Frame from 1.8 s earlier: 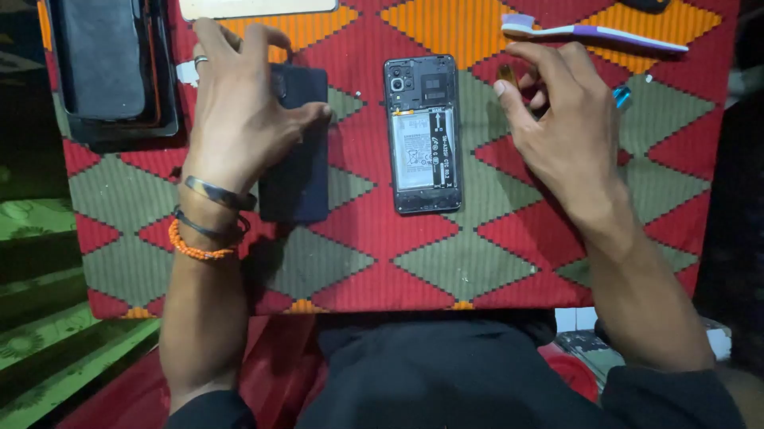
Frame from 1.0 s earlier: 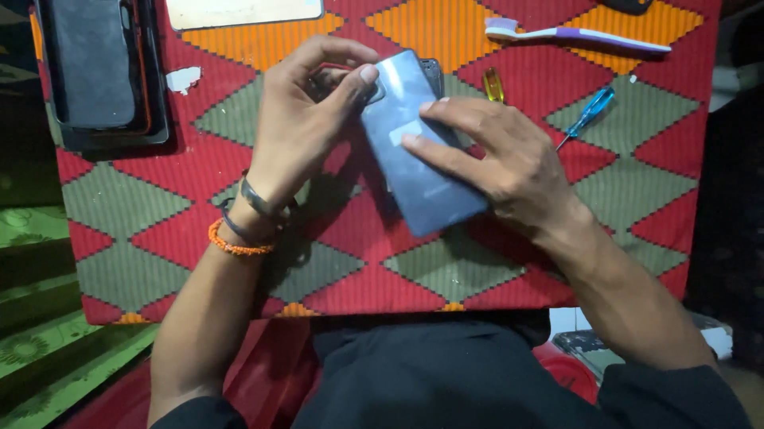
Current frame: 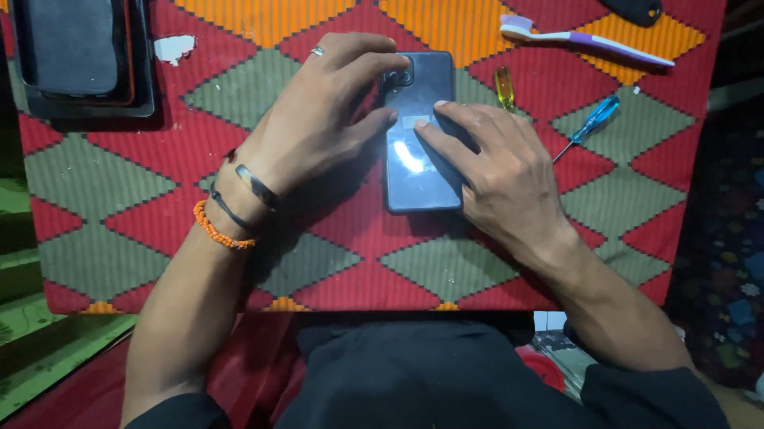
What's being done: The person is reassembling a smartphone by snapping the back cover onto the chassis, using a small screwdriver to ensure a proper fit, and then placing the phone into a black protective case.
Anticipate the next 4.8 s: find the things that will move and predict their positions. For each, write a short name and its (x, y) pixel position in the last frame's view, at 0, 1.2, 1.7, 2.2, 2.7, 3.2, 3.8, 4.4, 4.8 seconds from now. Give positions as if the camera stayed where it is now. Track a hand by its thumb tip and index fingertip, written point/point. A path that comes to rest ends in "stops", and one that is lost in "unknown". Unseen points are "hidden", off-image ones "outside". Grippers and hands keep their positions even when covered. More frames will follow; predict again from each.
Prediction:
dark blue phone back cover: (421, 133) (417, 133) (419, 133) (418, 137) (416, 136) (423, 145) (424, 134) (434, 122) (431, 111)
smartphone chassis: (421, 133) (417, 133) (419, 133) (418, 137) (416, 136) (423, 145) (424, 133) (434, 123) (431, 112)
left hand: (389, 111)/(404, 61) (408, 225)/(420, 86) (405, 225)/(420, 84) (384, 199)/(413, 86) (388, 197)/(421, 70) (386, 213)/(430, 66) (394, 86)/(410, 74) (414, 117)/(417, 101) (404, 107)/(391, 108)
right hand: (421, 176)/(426, 122) (421, 220)/(428, 132) (437, 222)/(427, 131) (440, 199)/(423, 107) (431, 185)/(428, 84) (438, 83)/(456, 37) (454, 101)/(454, 58) (475, 93)/(468, 70) (458, 126)/(443, 110)

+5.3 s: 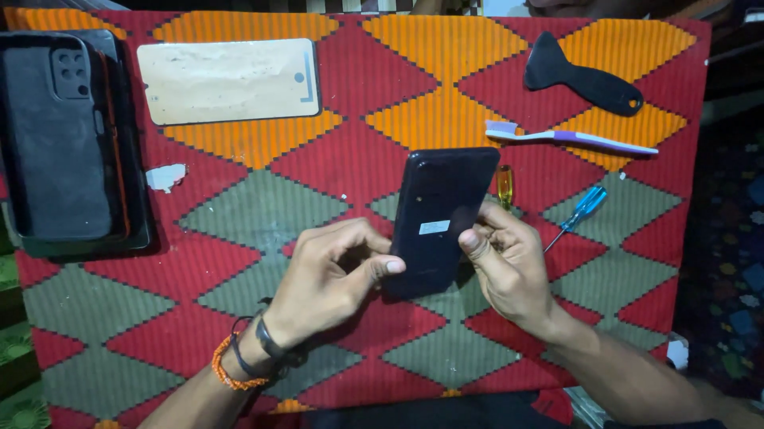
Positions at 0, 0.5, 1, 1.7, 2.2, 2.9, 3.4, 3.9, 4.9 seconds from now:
dark blue phone back cover: (436, 223) (393, 269) (389, 270) (381, 260) (383, 268) (382, 269) (412, 302) (427, 240) (443, 178)
smartphone chassis: (436, 223) (393, 269) (389, 270) (381, 260) (383, 268) (382, 269) (412, 302) (427, 240) (443, 178)
left hand: (403, 261)/(385, 267) (368, 234)/(370, 220) (370, 227)/(367, 225) (353, 207)/(354, 208) (361, 213)/(363, 214) (361, 218)/(366, 215) (415, 264)/(412, 253) (397, 253)/(389, 238) (427, 272)/(391, 264)
right hand: (463, 232)/(448, 209) (428, 278)/(417, 262) (409, 289)/(403, 250) (461, 233)/(454, 227) (754, 187)/(727, 205) outside (445, 255)/(446, 248) (498, 241)/(477, 194) (439, 255)/(444, 222)

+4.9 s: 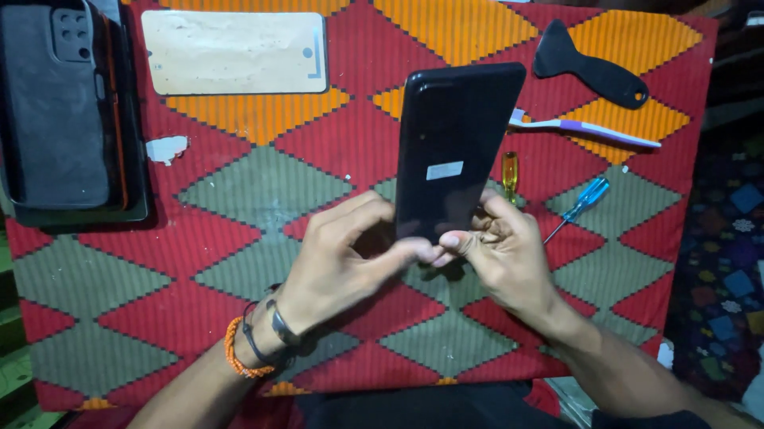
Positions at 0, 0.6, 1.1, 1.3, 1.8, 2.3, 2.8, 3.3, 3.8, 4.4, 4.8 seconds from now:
dark blue phone back cover: (451, 158) (446, 158) (430, 167) (425, 166) (393, 200) (384, 212) (378, 209) (377, 214) (382, 210) stops
smartphone chassis: (451, 158) (446, 158) (430, 167) (425, 166) (393, 200) (384, 212) (378, 209) (377, 214) (382, 210) stops
left hand: (433, 249)/(397, 241) (407, 236)/(388, 243) (394, 224)/(380, 221) (401, 236)/(385, 229) (368, 220)/(338, 252) (346, 206)/(322, 235) (341, 190)/(345, 223) (340, 200)/(357, 208) (361, 197)/(366, 164) (360, 193)/(348, 183) (355, 192)/(354, 184)
right hand: (443, 238)/(448, 206) (446, 225)/(438, 201) (443, 230)/(426, 207) (446, 231)/(424, 202) (429, 253)/(401, 231) (422, 263)/(397, 229) (422, 258)/(397, 230) (420, 259)/(394, 233) (419, 256)/(397, 232) (420, 262)/(396, 231) (416, 263)/(394, 230)

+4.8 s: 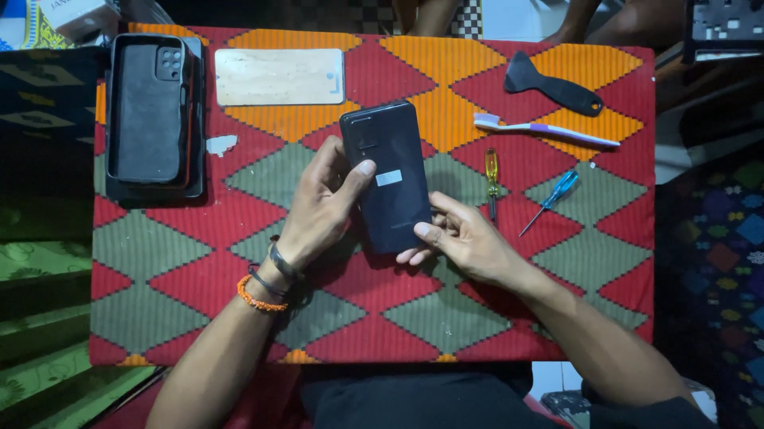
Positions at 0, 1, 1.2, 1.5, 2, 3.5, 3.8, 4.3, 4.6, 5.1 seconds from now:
dark blue phone back cover: (388, 178) (387, 177) (388, 175) (396, 166) (398, 165) (418, 202) (416, 213) (435, 217) (429, 201) (427, 203)
smartphone chassis: (388, 178) (387, 178) (388, 176) (396, 166) (398, 165) (420, 195) (416, 208) (435, 217) (429, 202) (428, 206)
left hand: (366, 164)/(365, 163) (363, 164)/(360, 169) (368, 167)/(364, 165) (370, 171)/(371, 171) (370, 167)/(374, 162) (389, 206)/(382, 194) (411, 220)/(376, 133) (462, 187)/(449, 166) (446, 169)/(439, 157) (445, 173)/(434, 157)
right hand: (415, 226)/(397, 202) (410, 228)/(398, 209) (411, 228)/(399, 205) (416, 220)/(403, 200) (422, 209)/(404, 199) (439, 218)/(429, 211) (446, 218)/(438, 209) (440, 230)/(437, 213) (436, 217)/(433, 211) (435, 218)/(431, 209)

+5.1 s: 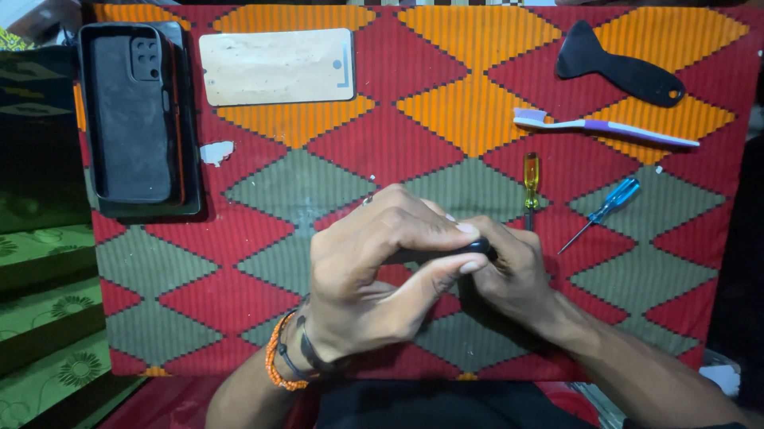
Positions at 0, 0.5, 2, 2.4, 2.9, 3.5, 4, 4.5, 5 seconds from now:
dark blue phone back cover: (451, 253) (440, 226) hidden hidden hidden hidden hidden hidden hidden
smartphone chassis: (451, 250) (440, 221) (450, 190) (434, 202) (434, 191) stops
copper-backed display panel: (277, 67) (277, 67) (277, 67) (277, 67) (280, 64) (309, 24) (485, 238) (491, 257) (504, 269)
left hand: (477, 258)/(463, 238) (416, 204)/(405, 184) (420, 193)/(415, 130) (406, 197)/(395, 137) (360, 94)/(307, 21) (312, 44)/(312, 35) (472, 219)/(462, 185) (515, 319)/(496, 173) (520, 326)/(518, 197)
right hand: (459, 249)/(455, 234) (465, 244)/(458, 227) (481, 214)/(485, 190) (463, 222)/(475, 180) (487, 215)/(484, 208) (502, 215)/(500, 209) (487, 255)/(501, 241) (540, 317)/(532, 236) (541, 303)/(537, 267)

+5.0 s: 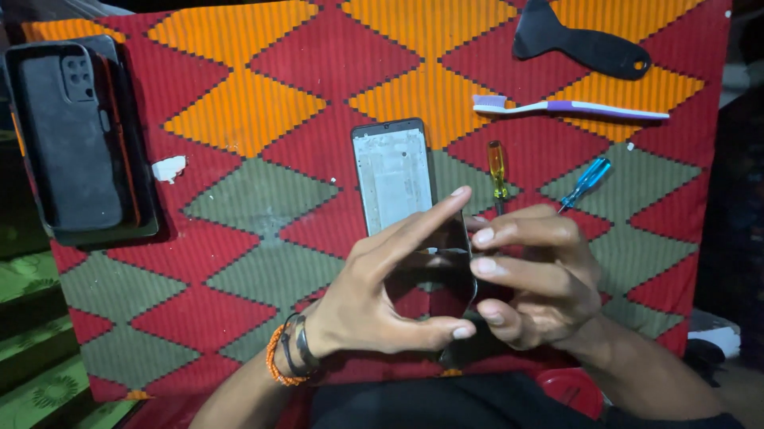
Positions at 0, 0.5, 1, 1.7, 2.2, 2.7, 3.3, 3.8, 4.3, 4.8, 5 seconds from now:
copper-backed display panel: (456, 272) (466, 279) (421, 249) (396, 276) (408, 278) (408, 260) (394, 256) (393, 260) (391, 260) (380, 266) (380, 266)
blue screwdriver: (579, 189) (579, 189) (579, 189) (609, 178) (607, 202) (573, 230) (556, 228) (535, 231) (550, 238) (540, 239) (557, 242)
left hand: (473, 332)/(461, 197) (474, 333)/(473, 204) (396, 247)/(437, 164) (419, 249)/(468, 215) (439, 266)/(493, 234) (447, 255)/(495, 241) (427, 246)/(476, 281) (432, 248)/(471, 284) (429, 250)/(473, 281) (414, 250)/(473, 279) (419, 250)/(471, 282)
right hand: (493, 306)/(489, 268) (506, 300)/(494, 273) (638, 166)/(589, 152) (602, 193)/(601, 169) (623, 202)/(619, 188) (567, 228)/(577, 217) (544, 222)/(553, 219) (531, 224)/(535, 220) (558, 241)/(549, 227) (544, 241)/(540, 233) (566, 249)/(554, 231)

